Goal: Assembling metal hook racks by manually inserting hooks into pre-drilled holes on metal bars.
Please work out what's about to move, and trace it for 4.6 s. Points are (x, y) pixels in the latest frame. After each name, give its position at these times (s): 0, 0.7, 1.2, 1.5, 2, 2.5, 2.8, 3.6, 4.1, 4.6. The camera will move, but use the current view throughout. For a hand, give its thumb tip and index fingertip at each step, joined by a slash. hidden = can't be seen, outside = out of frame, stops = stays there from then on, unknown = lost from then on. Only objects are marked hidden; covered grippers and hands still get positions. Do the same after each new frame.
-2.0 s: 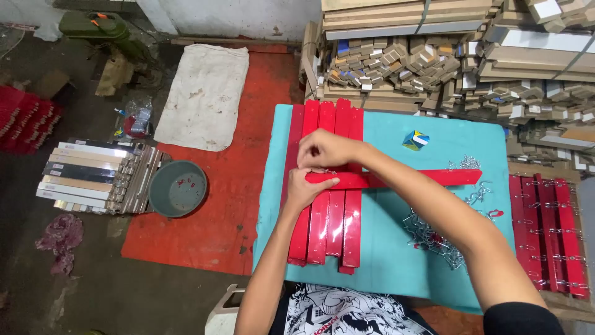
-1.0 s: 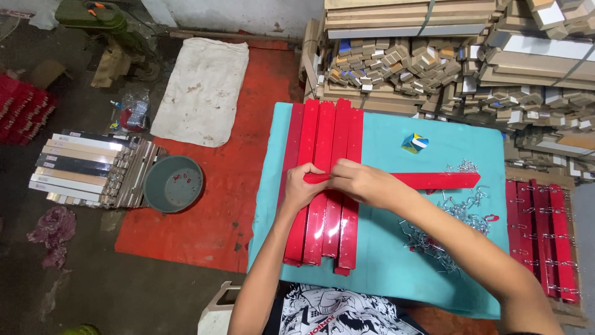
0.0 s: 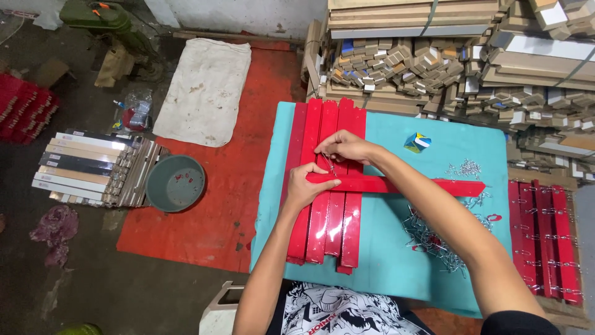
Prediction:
glossy red bar: (395, 185) (398, 179) (396, 177) (393, 175) (393, 175) (393, 176) (390, 174) (381, 160) (373, 151) (385, 151)
thin metal turning tool: (330, 163) (350, 169) (347, 182) hidden hidden hidden hidden hidden hidden (499, 177)
small metal screw eye: (336, 175) (334, 173) (338, 173) (337, 171) hidden hidden hidden (317, 159) (309, 152) (322, 162)
left hand: (339, 185)/(329, 175) (341, 182)/(328, 173) (340, 182)/(329, 173) (332, 177)/(327, 172) (329, 181)/(322, 176) (339, 181)/(328, 173) (338, 181)/(326, 172) (323, 165)/(310, 160) (315, 159)/(302, 154) (327, 166)/(313, 164)
right hand: (323, 150)/(315, 153) (366, 171)/(366, 173) (356, 195)/(359, 196) (322, 190)/(323, 192) (318, 183)/(320, 182) (336, 168)/(341, 171) (331, 170)/(335, 173) (451, 131)/(453, 131) (488, 187)/(492, 183) (500, 182)/(509, 183)

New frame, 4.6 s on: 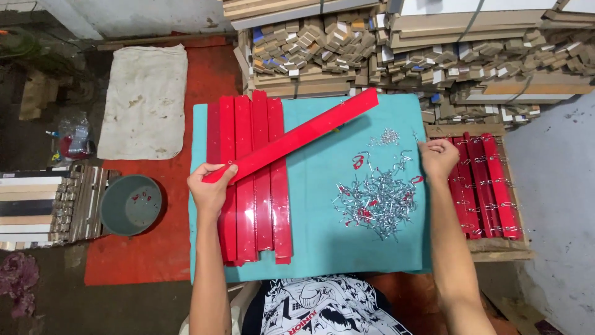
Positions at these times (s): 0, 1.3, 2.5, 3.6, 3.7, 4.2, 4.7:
glossy red bar: (293, 139) (310, 166) (289, 165) stops
small metal screw eye: (231, 162) (246, 169) (233, 166) stops
left hand: (236, 166)/(223, 166) (326, 182)/(325, 153) (307, 170)/(315, 157) stops
right hand: (419, 144)/(426, 144) (404, 143)/(392, 145) (421, 166)/(420, 163) (375, 158)/(378, 158) (379, 157)/(385, 152) (376, 156)/(385, 151) (374, 155)/(378, 151)

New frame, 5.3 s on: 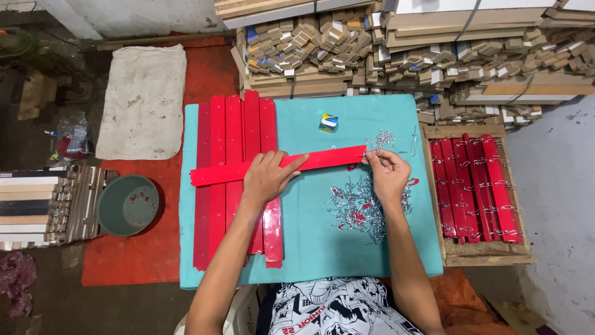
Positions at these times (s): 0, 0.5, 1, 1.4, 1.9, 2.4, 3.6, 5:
glossy red bar: (279, 166) (278, 166) (278, 166) (283, 154) (323, 162) (354, 194) (356, 207) (346, 198)
silver wire hook: (367, 154) (365, 155) (364, 155) (370, 133) (395, 91) (358, 90) (355, 115) (341, 108)
left hand: (298, 171)/(306, 158) (298, 172)/(305, 158) (298, 171)/(305, 157) (301, 158)/(307, 142) (336, 169)/(334, 147) (372, 179)/(345, 128) (366, 178)/(341, 132) (358, 202)/(332, 163)
right hand: (368, 153)/(371, 152) (362, 155)/(368, 154) (358, 154)/(363, 158) (367, 133)/(372, 134) (390, 96)/(394, 93) (357, 96)/(360, 95) (351, 116)/(354, 114) (373, 171)/(367, 169)

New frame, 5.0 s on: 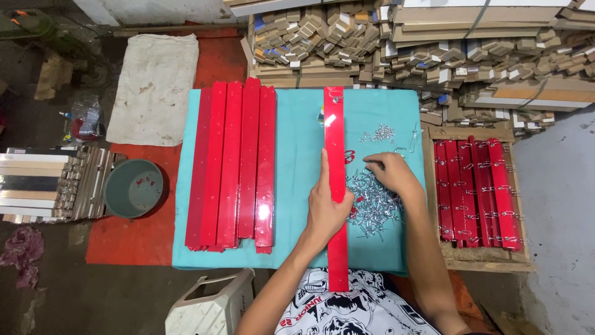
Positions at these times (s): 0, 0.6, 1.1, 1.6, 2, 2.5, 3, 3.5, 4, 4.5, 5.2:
silver wire hook: (336, 96) (329, 100) (331, 100) (328, 99) (330, 99) (332, 101) (336, 101) (343, 100) stops
silver wire hook: hidden hidden hidden hidden hidden (381, 171) (378, 162) (366, 134) (357, 136) (355, 140) (353, 143)
right hand: (368, 165)/(363, 162) (361, 171)/(361, 170) (376, 162)/(374, 157) (375, 151)/(375, 148) (375, 160)/(373, 154) (381, 181)/(375, 172) (376, 167)/(379, 145) (358, 143)/(371, 118) (348, 142)/(364, 117) (347, 144)/(358, 126) (351, 142)/(353, 133)

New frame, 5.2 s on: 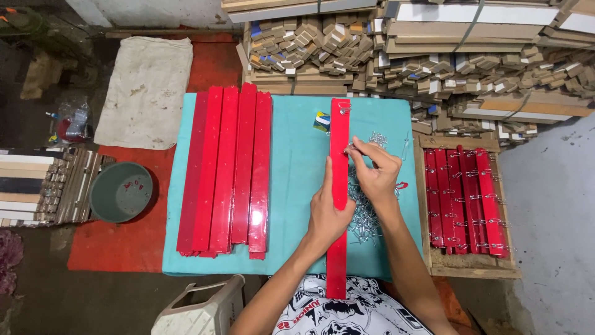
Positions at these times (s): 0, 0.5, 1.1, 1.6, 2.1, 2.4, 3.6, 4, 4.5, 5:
glossy red bar: (338, 196) (337, 200) (336, 202) (339, 202) (338, 198) (344, 197) (331, 185) stops
silver wire hook: (343, 108) (339, 112) (337, 116) (343, 116) (341, 111) (353, 108) (334, 97) (330, 98) stops
silver wire hook: (351, 149) (343, 153) (341, 153) (342, 156) (341, 152) (349, 151) (332, 139) stops
left hand: (349, 200)/(328, 156) (347, 203)/(326, 160) (345, 204)/(325, 162) (349, 205)/(329, 162) (349, 202)/(327, 158) (355, 209)/(335, 164) (347, 221)/(321, 183) stops
right hand: (348, 148)/(351, 139) (342, 154)/(343, 147) (338, 155)/(339, 148) (340, 158)/(341, 153) (344, 159)/(354, 134) (345, 167)/(351, 149) (351, 179)/(348, 177) (359, 168)/(358, 167) (346, 185)/(349, 184) (349, 178)/(348, 179)

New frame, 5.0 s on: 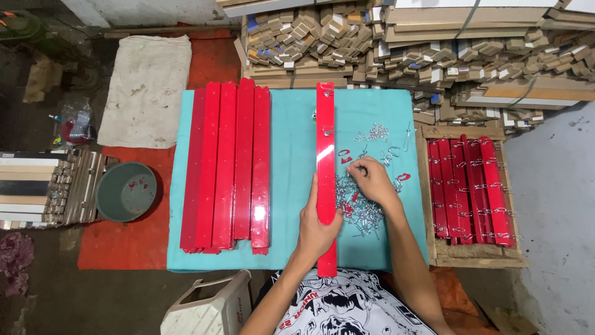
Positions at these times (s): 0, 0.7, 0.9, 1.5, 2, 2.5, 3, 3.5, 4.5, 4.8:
silver wire hook: (354, 168) (347, 161) (347, 162) (350, 158) (359, 153) (364, 144) (362, 149) (357, 144) (326, 169) (323, 167)
left hand: (342, 213)/(315, 173) (340, 213)/(315, 175) (339, 212)/(314, 175) (341, 213)/(315, 175) (336, 211)/(310, 174) (337, 213)/(312, 175) (339, 213)/(315, 175) (338, 210)/(313, 172) (333, 212)/(311, 172) (330, 213)/(308, 170)
right hand: (349, 170)/(348, 170) (346, 164)/(343, 161) (349, 167)/(345, 167) (348, 161)/(355, 161) (353, 154)/(353, 152) (365, 145)/(363, 144) (363, 150)/(362, 149) (354, 149)/(357, 139) (328, 172)/(325, 170) (324, 168)/(320, 168)

